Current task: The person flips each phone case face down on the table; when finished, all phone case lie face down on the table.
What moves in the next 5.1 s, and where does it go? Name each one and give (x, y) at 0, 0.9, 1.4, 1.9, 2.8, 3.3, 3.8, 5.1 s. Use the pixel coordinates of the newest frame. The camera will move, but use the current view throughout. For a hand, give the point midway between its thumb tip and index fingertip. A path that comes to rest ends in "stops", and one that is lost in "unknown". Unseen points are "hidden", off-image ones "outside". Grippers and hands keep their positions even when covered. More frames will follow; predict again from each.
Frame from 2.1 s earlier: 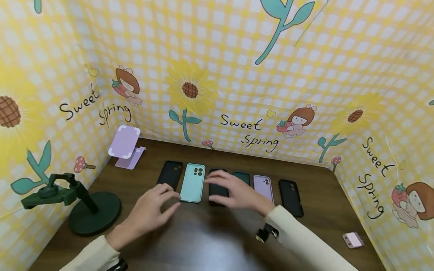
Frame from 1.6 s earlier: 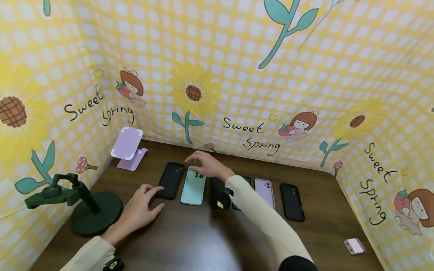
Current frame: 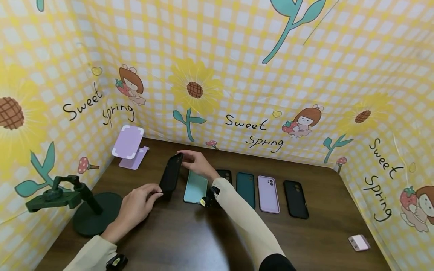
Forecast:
left hand: (156, 193) (165, 183) (159, 180) (161, 179) (159, 184) (159, 184) (184, 194) (184, 199)
right hand: (172, 157) (176, 159) (177, 159) (175, 159) (173, 166) (178, 164) (202, 168) (201, 171)

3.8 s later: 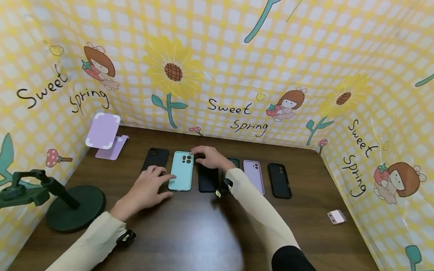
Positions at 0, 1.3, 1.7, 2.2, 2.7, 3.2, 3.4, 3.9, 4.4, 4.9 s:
mint green phone case: (181, 171) (182, 172) (183, 167) (185, 167) (185, 160) (183, 164) (184, 166) (183, 165) (181, 167) (181, 171)
left hand: (167, 184) (167, 190) (168, 185) (169, 183) (168, 178) (171, 166) (175, 170) (170, 171) (168, 175) (169, 178)
right hand: (186, 156) (185, 160) (186, 153) (186, 152) (183, 149) (181, 148) (181, 150) (184, 149) (183, 152) (183, 157)

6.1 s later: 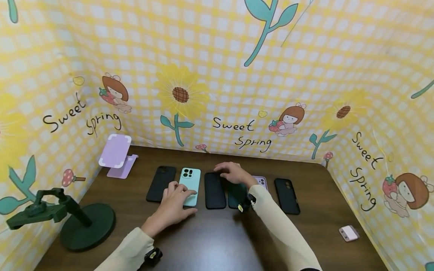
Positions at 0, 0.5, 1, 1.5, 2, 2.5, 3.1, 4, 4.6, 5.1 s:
black phone case: (215, 190) (215, 190) (215, 191) (216, 186) (220, 182) (220, 180) (218, 181) (214, 184) (213, 188) (213, 190)
left hand: (190, 200) (205, 210) (204, 206) (202, 202) (203, 200) (207, 190) (210, 189) (202, 192) (203, 197) (201, 197)
right hand: (210, 172) (214, 179) (214, 179) (217, 169) (215, 169) (213, 168) (215, 168) (213, 169) (211, 174) (212, 176)

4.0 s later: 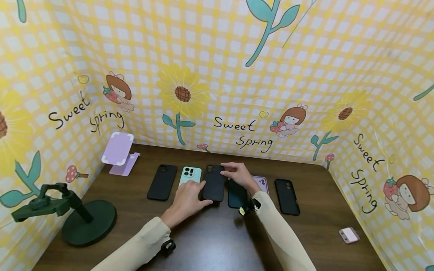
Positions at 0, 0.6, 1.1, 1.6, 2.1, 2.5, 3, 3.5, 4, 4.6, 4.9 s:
black phone case: (214, 183) (214, 187) (214, 188) (228, 184) stops
dark teal phone case: (237, 193) (237, 193) (237, 193) (237, 193) (237, 193) (237, 193) (238, 188) (235, 181) (238, 178) (238, 179) (235, 183)
left hand: (202, 191) (203, 196) (201, 196) (206, 185) (227, 198) (228, 206) (227, 202) (221, 196) (222, 195) (227, 190) (229, 190)
right hand: (213, 168) (212, 174) (213, 175) (236, 176) (239, 178) (238, 179) (238, 175) (236, 164) (233, 162) (231, 165) (230, 169)

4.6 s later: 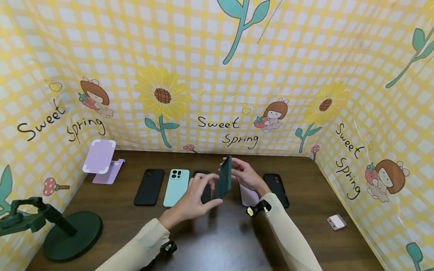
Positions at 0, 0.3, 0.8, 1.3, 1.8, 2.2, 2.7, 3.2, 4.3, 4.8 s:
dark teal phone case: (224, 178) (222, 182) (221, 184) (226, 185) (228, 186) (229, 185) (228, 186) (225, 189) stops
lavender phone case: (249, 193) (249, 193) (249, 193) (249, 193) (249, 193) (249, 193) (249, 193) (249, 193) (250, 185) (229, 172)
left hand: (214, 189) (215, 189) (212, 191) (215, 192) (219, 192) (219, 193) (218, 194) (231, 195) (236, 199) (215, 191)
right hand: (218, 164) (217, 168) (220, 171) (224, 168) (225, 172) (224, 174) (226, 175) (248, 175) (248, 175) (231, 159)

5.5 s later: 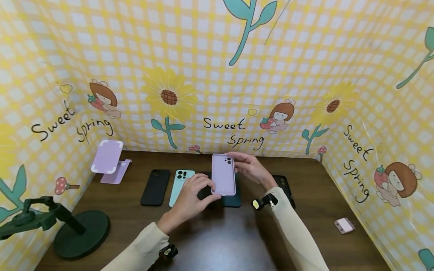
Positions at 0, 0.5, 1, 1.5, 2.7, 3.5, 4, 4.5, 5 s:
lavender phone case: (224, 175) (227, 175) (225, 181) (223, 181) (255, 188) stops
black phone case: (283, 188) (283, 188) (283, 188) (283, 188) (283, 188) (283, 188) (283, 188) (283, 195) (285, 199)
left hand: (210, 194) (214, 193) (218, 188) (215, 186) (243, 194) (243, 198) (259, 202) (273, 215) (271, 210)
right hand: (223, 158) (220, 159) (216, 166) (221, 167) (250, 174) (248, 178) (266, 175) (277, 181) (278, 183)

